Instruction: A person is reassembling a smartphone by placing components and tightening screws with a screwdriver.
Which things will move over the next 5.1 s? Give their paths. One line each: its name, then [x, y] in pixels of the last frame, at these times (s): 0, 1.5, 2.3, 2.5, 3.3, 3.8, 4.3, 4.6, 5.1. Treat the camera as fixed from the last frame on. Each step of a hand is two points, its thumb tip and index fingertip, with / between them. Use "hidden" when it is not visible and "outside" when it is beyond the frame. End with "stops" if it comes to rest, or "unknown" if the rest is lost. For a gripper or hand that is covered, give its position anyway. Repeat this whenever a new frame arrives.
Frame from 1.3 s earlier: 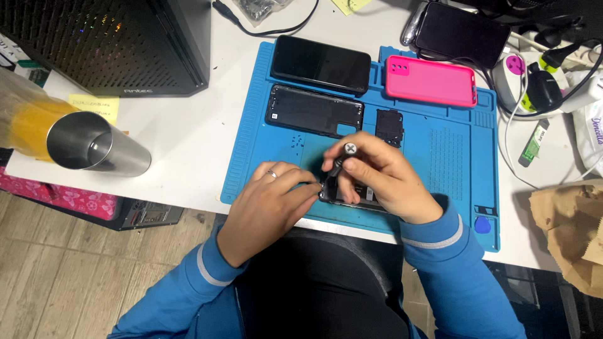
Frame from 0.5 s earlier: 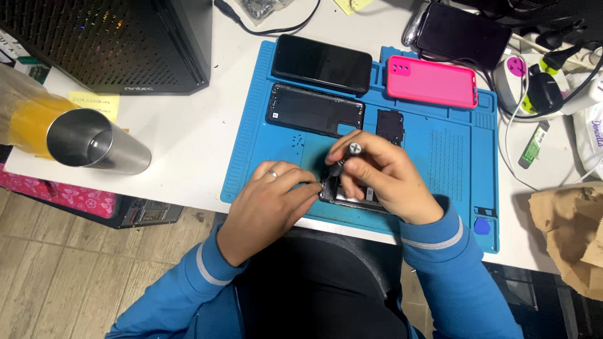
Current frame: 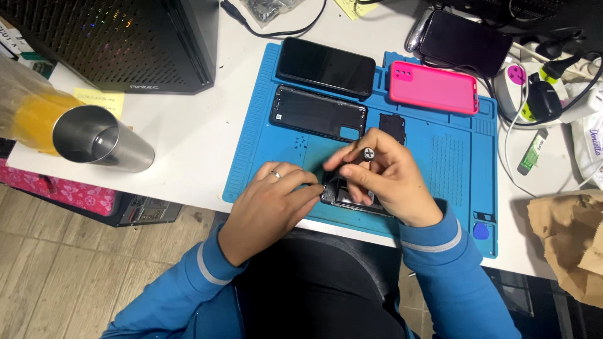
black precision screwdriver with silver cap: [352, 166] [346, 169] [382, 145] [390, 148] [399, 149] [400, 149] [398, 148] [397, 148] [366, 156]
left hand: [317, 198]/[321, 193] [317, 199]/[321, 194] [295, 165]/[300, 158] [297, 156]/[299, 152] [331, 186]/[333, 187] [331, 186]/[334, 186] [331, 186]/[336, 185] [331, 185]/[334, 183] [325, 210]/[326, 203]
right hand: [342, 170]/[345, 163] [346, 169]/[339, 167] [370, 145]/[380, 138] [386, 142]/[395, 135] [396, 142]/[404, 136] [398, 141]/[404, 136] [396, 141]/[402, 135] [395, 142]/[402, 136] [351, 159]/[357, 153]

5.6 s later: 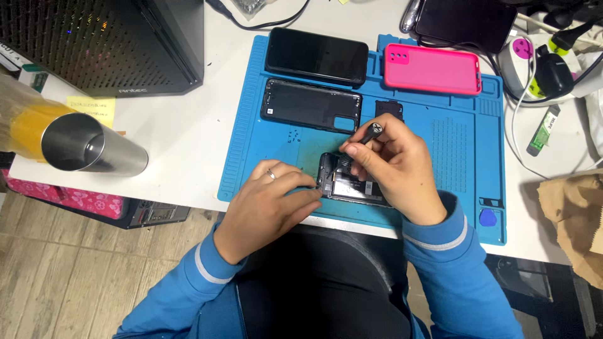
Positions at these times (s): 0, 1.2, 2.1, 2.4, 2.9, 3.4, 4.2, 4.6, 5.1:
black precision screwdriver with silver cap: [361, 144] [347, 151] [345, 153] [351, 156] [345, 156] [355, 152] [343, 154] [345, 153] [382, 137]
left hand: [319, 203]/[320, 198] [318, 203]/[320, 197] [318, 204]/[321, 197] [318, 203]/[320, 198] [318, 203]/[320, 196] [319, 203]/[320, 197] [319, 204]/[317, 199] [319, 204]/[318, 200] [299, 173]/[303, 170]
right hand: [350, 148]/[353, 142] [342, 155]/[349, 151] [352, 150]/[339, 141] [344, 159]/[346, 146] [344, 159]/[337, 156] [340, 158]/[347, 149] [343, 157]/[336, 148] [343, 159]/[336, 151] [361, 141]/[379, 137]

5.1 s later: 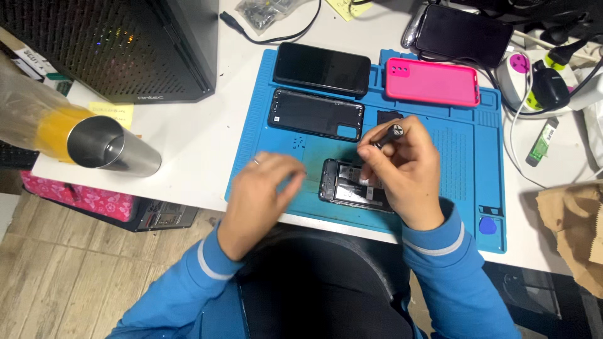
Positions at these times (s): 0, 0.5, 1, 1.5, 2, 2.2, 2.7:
black precision screwdriver with silver cap: [381, 142] [387, 150] [387, 149] [404, 150] [415, 176] stops
left hand: [302, 177]/[307, 174] [294, 149]/[296, 146] [293, 151]/[296, 149] [295, 156]/[300, 154] [320, 195]/[327, 195] stops
right hand: [361, 146]/[379, 142] [363, 154]/[380, 150] [365, 151]/[382, 149] [384, 153]/[397, 147] [396, 170]/[410, 169] stops

